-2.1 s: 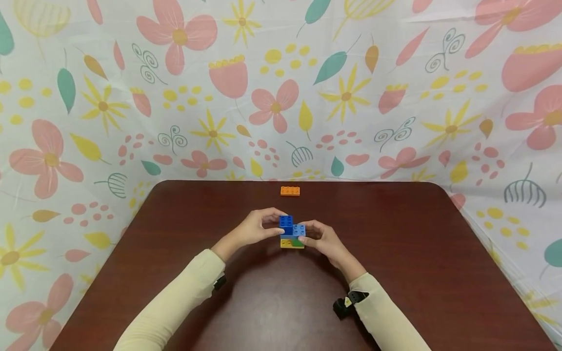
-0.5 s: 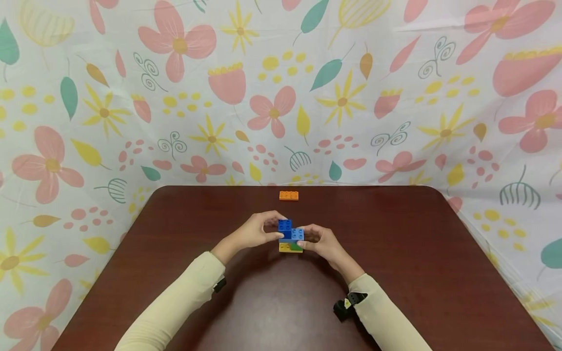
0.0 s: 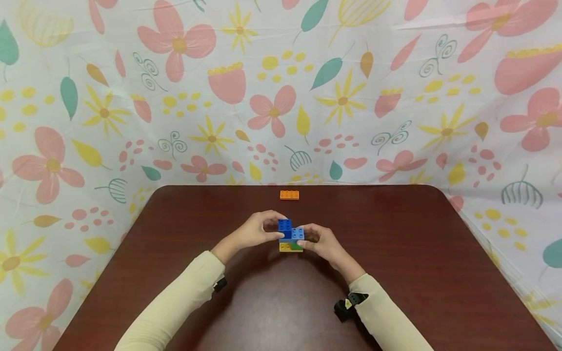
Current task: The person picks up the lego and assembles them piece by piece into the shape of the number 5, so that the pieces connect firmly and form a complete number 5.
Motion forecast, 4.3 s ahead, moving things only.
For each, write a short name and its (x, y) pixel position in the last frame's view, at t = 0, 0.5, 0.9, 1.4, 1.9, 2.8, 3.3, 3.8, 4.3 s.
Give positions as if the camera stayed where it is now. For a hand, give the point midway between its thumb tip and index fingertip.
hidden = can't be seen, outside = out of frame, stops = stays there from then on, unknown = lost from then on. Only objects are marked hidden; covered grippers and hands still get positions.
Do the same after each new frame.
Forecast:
right hand: (306, 236) (305, 234) (305, 234) (305, 234) (305, 235) (316, 202) (306, 188) (300, 189) (299, 195)

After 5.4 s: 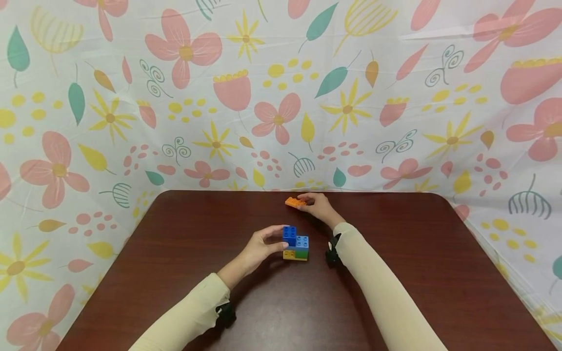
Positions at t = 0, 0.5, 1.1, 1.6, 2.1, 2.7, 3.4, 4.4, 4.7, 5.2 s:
flat orange lego brick: (295, 203) (301, 200) (301, 198) (297, 209) (295, 222) (295, 229) stops
right hand: (307, 202) (314, 201) (315, 201) (312, 211) (311, 225) (311, 233) (307, 235) stops

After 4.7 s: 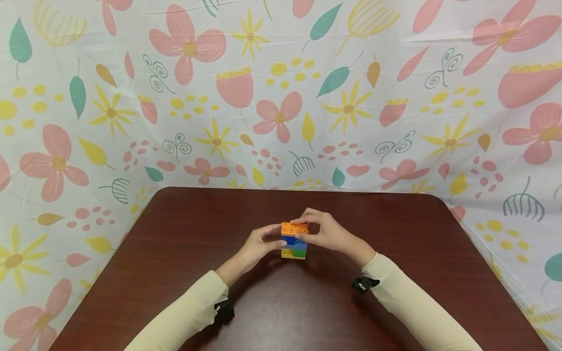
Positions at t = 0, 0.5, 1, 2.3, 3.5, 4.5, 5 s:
flat orange lego brick: (294, 229) (294, 229) (295, 229) (295, 229) (296, 226) (293, 201) (294, 199)
dark blue lego brick: (288, 240) (288, 240) (289, 240) (289, 241) (289, 237) (288, 212) (289, 209)
yellow, green and light blue lego stack: (296, 251) (296, 250) (296, 251) (296, 251) (296, 250) (297, 233) (297, 230)
left hand: (295, 233) (295, 233) (295, 233) (296, 231) (294, 225) (292, 203) (292, 203)
right hand: (302, 231) (302, 232) (302, 232) (313, 237) (312, 246) (315, 230) (316, 226)

